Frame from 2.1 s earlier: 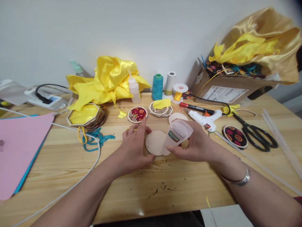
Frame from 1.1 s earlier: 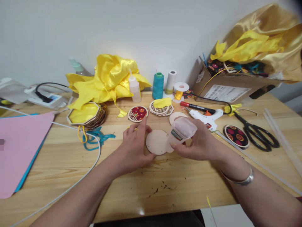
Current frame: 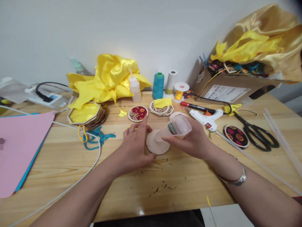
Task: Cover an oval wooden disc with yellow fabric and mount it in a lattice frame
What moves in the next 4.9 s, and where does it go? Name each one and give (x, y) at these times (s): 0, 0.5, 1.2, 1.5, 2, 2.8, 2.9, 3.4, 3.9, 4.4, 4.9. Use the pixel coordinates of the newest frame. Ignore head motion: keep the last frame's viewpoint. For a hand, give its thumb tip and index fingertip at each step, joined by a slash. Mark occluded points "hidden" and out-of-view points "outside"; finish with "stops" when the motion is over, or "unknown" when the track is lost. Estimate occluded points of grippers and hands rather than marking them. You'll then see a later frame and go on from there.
translucent glue bottle with green label: (173, 129) (174, 128) (176, 126) (172, 133) (169, 137) (177, 134) (177, 130) (170, 130) (179, 119) (182, 121) (195, 112)
left hand: (153, 151)/(151, 114) (153, 151)/(151, 114) (153, 151)/(151, 114) (154, 151)/(151, 114) (154, 152)/(150, 115) (153, 153)/(151, 115) (153, 152)/(151, 115) (153, 152)/(150, 114) (153, 152)/(150, 115) (153, 151)/(150, 116) (142, 138)/(142, 112)
right hand: (164, 137)/(171, 133) (165, 136)/(170, 130) (167, 134)/(171, 129) (164, 142)/(168, 132) (161, 148)/(163, 138) (168, 145)/(172, 137) (167, 142)/(172, 134) (160, 138)/(166, 129) (170, 127)/(175, 123) (174, 128)/(178, 125) (179, 121)/(187, 115)

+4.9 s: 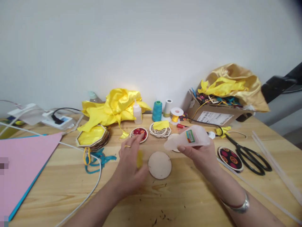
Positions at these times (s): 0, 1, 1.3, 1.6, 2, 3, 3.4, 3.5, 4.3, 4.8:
translucent glue bottle with green label: (188, 139) (150, 111) (144, 113) (145, 114) stops
round yellow fabric piece: (140, 159) (129, 153) (124, 153) (123, 154) (132, 160) (152, 150) (155, 157) (155, 158) (159, 158) (158, 155)
left hand: (143, 161)/(144, 136) (133, 148)/(137, 135) (129, 146)/(130, 134) (128, 146)/(128, 133) (126, 140)/(128, 134) (146, 150)/(148, 148) (152, 152)/(153, 151) (151, 152)/(152, 150) (149, 164)/(156, 163) (152, 154)/(147, 143)
right hand: (175, 146)/(182, 140) (147, 119)/(151, 108) (143, 117)/(143, 115) (143, 118)/(144, 116) (148, 119)/(148, 117) (164, 142)/(156, 136) (157, 152)/(158, 155) (159, 156)/(160, 156) (167, 136)/(159, 143) (159, 154)/(161, 154)

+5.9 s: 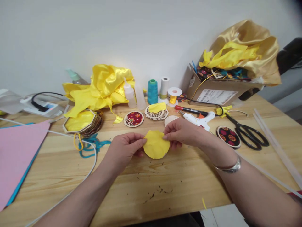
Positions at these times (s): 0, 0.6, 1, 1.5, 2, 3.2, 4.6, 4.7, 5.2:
left hand: (149, 139)/(149, 140) (150, 142)/(150, 145) (149, 141)/(148, 144) (148, 142)/(148, 145) (148, 142)/(147, 143) (155, 147)/(159, 147) (152, 150)/(160, 147) stops
right hand: (163, 138)/(165, 140) (165, 142)/(168, 144) (165, 141)/(169, 144) (166, 142)/(169, 145) (166, 141)/(168, 144) (171, 135)/(168, 137) (170, 137)/(169, 139) (169, 137)/(169, 137) (169, 138)/(168, 136)

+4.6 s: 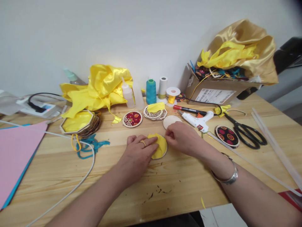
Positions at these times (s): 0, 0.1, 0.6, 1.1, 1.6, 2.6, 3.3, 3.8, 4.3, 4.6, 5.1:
left hand: (151, 150)/(159, 147) (151, 150)/(159, 147) (151, 149)/(159, 147) (151, 150)/(159, 147) (153, 149)/(154, 144) (152, 149)/(150, 151) (146, 149)/(148, 150) (146, 148)/(148, 151) (149, 148)/(148, 151) (155, 152)/(148, 151) (154, 154)/(145, 151)
right hand: (168, 136)/(168, 139) (167, 137)/(168, 137) (167, 138)/(166, 136) (165, 137)/(156, 134) (165, 137)/(157, 135) (167, 140)/(156, 136) (167, 140)/(156, 136) (161, 148)/(155, 139) (160, 152)/(154, 141) stops

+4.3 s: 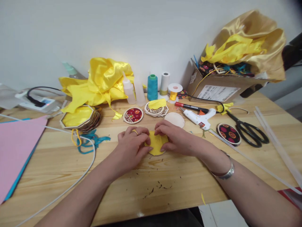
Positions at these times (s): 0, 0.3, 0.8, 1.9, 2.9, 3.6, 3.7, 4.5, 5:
left hand: (150, 145)/(149, 147) (156, 149)/(149, 147) (155, 150)/(146, 147) (151, 146)/(154, 134) (150, 139)/(153, 136) (152, 146)/(153, 149) (152, 146)/(153, 149) (135, 132)/(142, 131) (132, 132)/(134, 125)
right hand: (161, 148)/(155, 137) (162, 149)/(156, 138) (162, 149)/(155, 138) (162, 150)/(156, 139) (167, 127)/(165, 127) (162, 139)/(157, 138) (162, 140)/(157, 139) (137, 101)/(142, 92) (131, 91)/(137, 94)

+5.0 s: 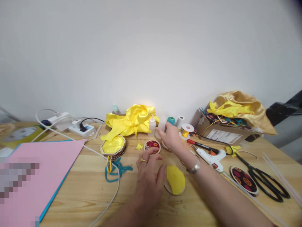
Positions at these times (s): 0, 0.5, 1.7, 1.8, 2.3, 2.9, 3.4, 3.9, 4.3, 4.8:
translucent glue bottle with green label: (160, 128) (164, 156) (217, 177) (215, 177) (206, 176) (204, 175) (183, 150) (219, 171) (208, 160) (198, 163)
plain oval wooden disc: (174, 180) (174, 180) (174, 180) (174, 180) (174, 178) (173, 178) (167, 177) (166, 179) (169, 175) (168, 169)
round yellow fabric piece: (176, 180) (176, 180) (176, 180) (176, 180) (177, 179) (176, 179) (169, 176) (168, 176) (171, 172) (170, 165)
left hand: (159, 164)/(163, 158) (170, 169)/(169, 163) (160, 180)/(172, 159) (161, 184)/(172, 160) (164, 186)/(171, 155) (165, 186)/(171, 156) (170, 184)/(162, 151) (161, 188)/(165, 153) (169, 184)/(168, 152) (166, 168)/(164, 153)
right hand: (158, 128)/(161, 130) (176, 161)/(171, 151) (225, 183)/(212, 164) (224, 184)/(212, 167) (213, 179)/(208, 167) (211, 179)/(207, 167) (187, 151)/(188, 151) (224, 174)/(222, 165) (212, 163)/(212, 163) (196, 166)/(192, 155)

